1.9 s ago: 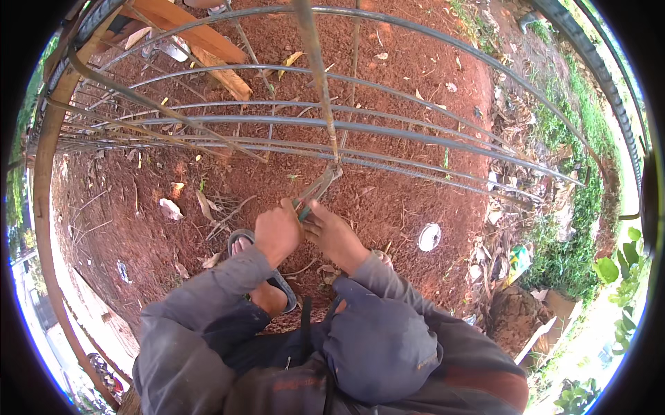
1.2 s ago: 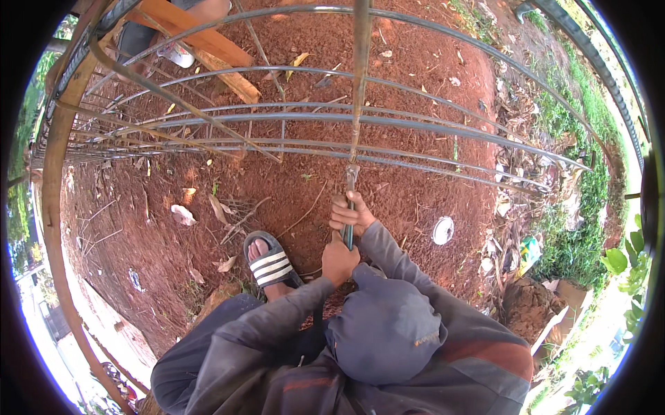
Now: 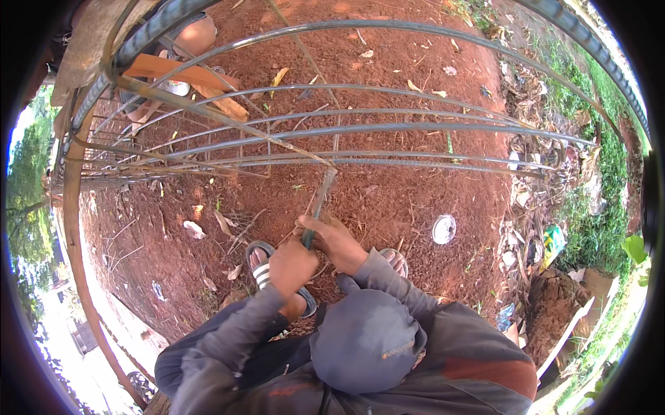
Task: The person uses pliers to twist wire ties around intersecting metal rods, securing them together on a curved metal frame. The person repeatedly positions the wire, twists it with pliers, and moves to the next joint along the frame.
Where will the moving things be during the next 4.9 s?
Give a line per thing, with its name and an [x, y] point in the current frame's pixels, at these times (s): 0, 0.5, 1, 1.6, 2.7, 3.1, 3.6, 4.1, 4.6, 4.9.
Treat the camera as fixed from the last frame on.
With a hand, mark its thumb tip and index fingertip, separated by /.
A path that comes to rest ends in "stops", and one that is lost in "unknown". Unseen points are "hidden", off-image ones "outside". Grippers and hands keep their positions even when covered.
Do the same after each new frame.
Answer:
green-handled pliers: [317, 207] [320, 211] [324, 206] [340, 214] [345, 210] [340, 206] [337, 211] [334, 210] [340, 197] [339, 219]
left hand: [311, 253]/[303, 242] [324, 251]/[317, 259] [320, 250]/[304, 249] [358, 256]/[344, 261] [353, 250]/[360, 239] [333, 244]/[320, 229] [336, 239]/[346, 243] [333, 221]/[353, 213] [342, 230]/[331, 231] [351, 250]/[350, 247]
right hand: [308, 212]/[303, 216] [323, 189]/[318, 210] [303, 200]/[304, 210] [325, 209]/[320, 216] [339, 203]/[333, 200] [336, 195]/[353, 182] [354, 176]/[351, 172] [358, 184]/[355, 180] [329, 196]/[329, 197] [339, 181]/[334, 197]

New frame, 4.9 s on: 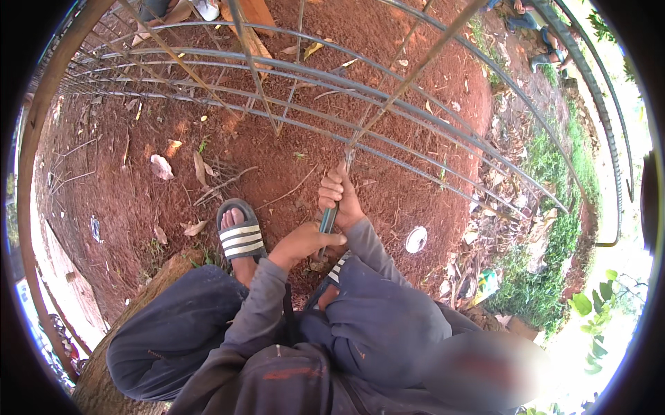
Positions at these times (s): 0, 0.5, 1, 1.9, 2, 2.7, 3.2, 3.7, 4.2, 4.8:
green-handled pliers: [334, 202] [304, 208] [296, 205] [300, 212] stops
thin wire tie: hidden hidden hidden hidden hidden [275, 149] [275, 167] [241, 154] [285, 131] [293, 126]
left hand: [341, 236]/[336, 233] [306, 243]/[300, 249] [286, 243]/[278, 242] [304, 131]/[311, 136] [276, 115]/[286, 119] [273, 142]/[276, 138] [275, 158]/[282, 152] [227, 140]/[236, 128] [267, 149]/[273, 137] [289, 133]/[287, 119]
right hand: [348, 166]/[338, 179] [332, 170]/[308, 169] [376, 176]/[366, 175] [323, 181]/[334, 175] [307, 183]/[320, 185] [296, 173]/[278, 155] [282, 188]/[282, 174] [269, 159]/[263, 154] [286, 134]/[295, 117] [297, 136]/[299, 122]

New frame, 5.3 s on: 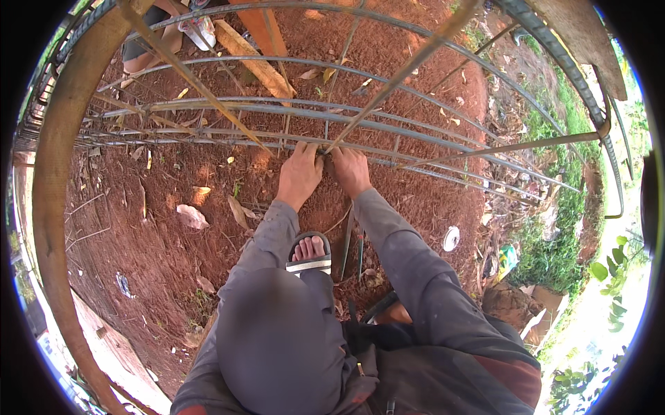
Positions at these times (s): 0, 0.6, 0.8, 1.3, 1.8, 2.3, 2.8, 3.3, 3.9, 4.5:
thin wire tie: [323, 153] [333, 151] [338, 151] [338, 155] [336, 158] [339, 156] [344, 162] [335, 161] stops
left hand: [317, 158]/[316, 146] [326, 160]/[327, 150] [332, 161]/[334, 151] [313, 186]/[317, 173] [331, 172]/[330, 166] [338, 156]/[338, 154] [345, 176]/[348, 174] [320, 198]/[323, 188] [334, 175]/[337, 171] [339, 169]/[341, 166]
right hand: [328, 160]/[332, 151] [336, 161]/[335, 148] [340, 160]/[344, 151] [335, 161]/[344, 152] [334, 160]/[345, 144] [335, 158]/[347, 146] [337, 158]/[348, 148] [334, 160]/[346, 152] [334, 165]/[345, 136] [334, 162]/[346, 148]

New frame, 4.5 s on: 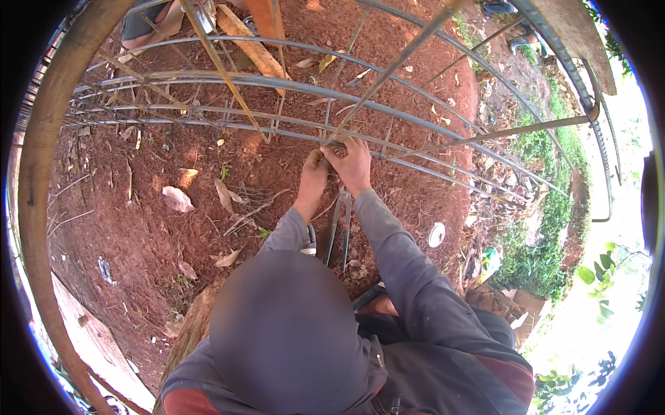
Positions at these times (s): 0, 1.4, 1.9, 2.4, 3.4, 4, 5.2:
left hand: [328, 158]/[331, 156] [311, 126]/[312, 124] [315, 118]/[318, 107] [303, 146]/[305, 131] [305, 150]/[309, 147] [308, 147]/[310, 148] [318, 148]/[320, 153]
right hand: [324, 151]/[337, 138] [325, 155]/[333, 143] [318, 148]/[331, 143] [321, 147]/[325, 139] [320, 148]/[320, 138] [322, 152]/[324, 139] [328, 152]/[325, 143]

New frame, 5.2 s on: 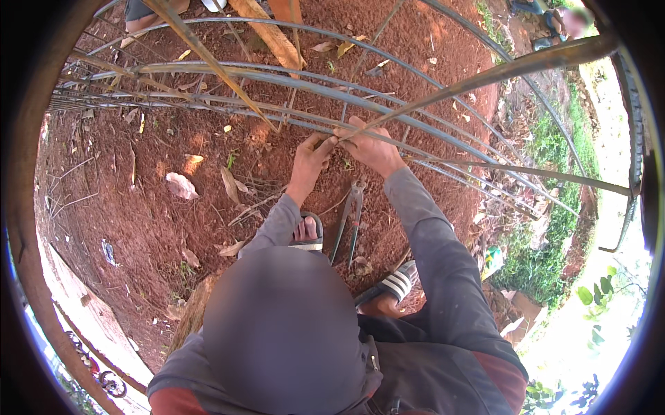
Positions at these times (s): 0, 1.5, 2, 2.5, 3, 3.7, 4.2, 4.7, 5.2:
left hand: [333, 139]/[334, 144] [343, 146]/[339, 141] [343, 144]/[336, 142] [342, 143]/[331, 142] [344, 138]/[323, 139] [327, 142]/[323, 139] [324, 144]/[324, 145] [323, 150]/[325, 140] [327, 150]/[330, 138]
right hand: [343, 143]/[340, 134] [354, 143]/[347, 125] [349, 148]/[348, 133] [349, 149]/[344, 133] [343, 144]/[341, 132] [335, 146]/[342, 134] [339, 147]/[342, 135] [344, 143]/[345, 131] [344, 129]/[345, 121]

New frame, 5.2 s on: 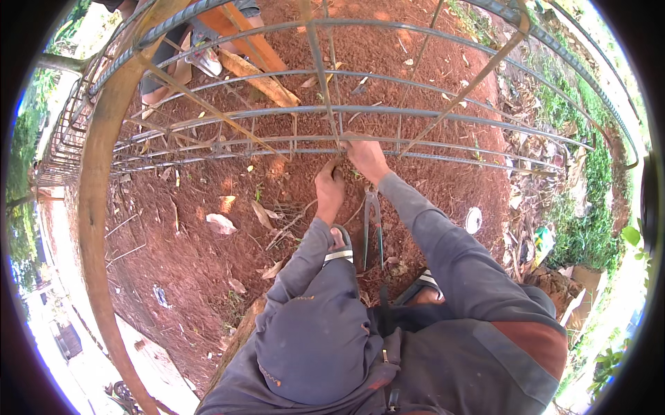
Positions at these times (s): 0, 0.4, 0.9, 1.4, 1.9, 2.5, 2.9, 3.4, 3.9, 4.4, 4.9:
green-handled pliers: [372, 224] [372, 224] [372, 224] [372, 224] [371, 223] [363, 224] [360, 228] [369, 203] [373, 192] [376, 190] [371, 195]
left hand: [336, 169]/[336, 158] [337, 169]/[340, 162] [339, 162]/[346, 161] [342, 168]/[339, 178] [374, 202]/[352, 198] [361, 220]/[354, 206] [358, 229]/[365, 223] [373, 218]/[385, 188] [382, 207]/[387, 181] [386, 202]/[389, 180] [378, 206]/[381, 183]
right hand: [344, 147]/[343, 139] [359, 170]/[344, 153] [351, 179]/[344, 161] [351, 165]/[348, 157] [355, 152]/[352, 148] stops

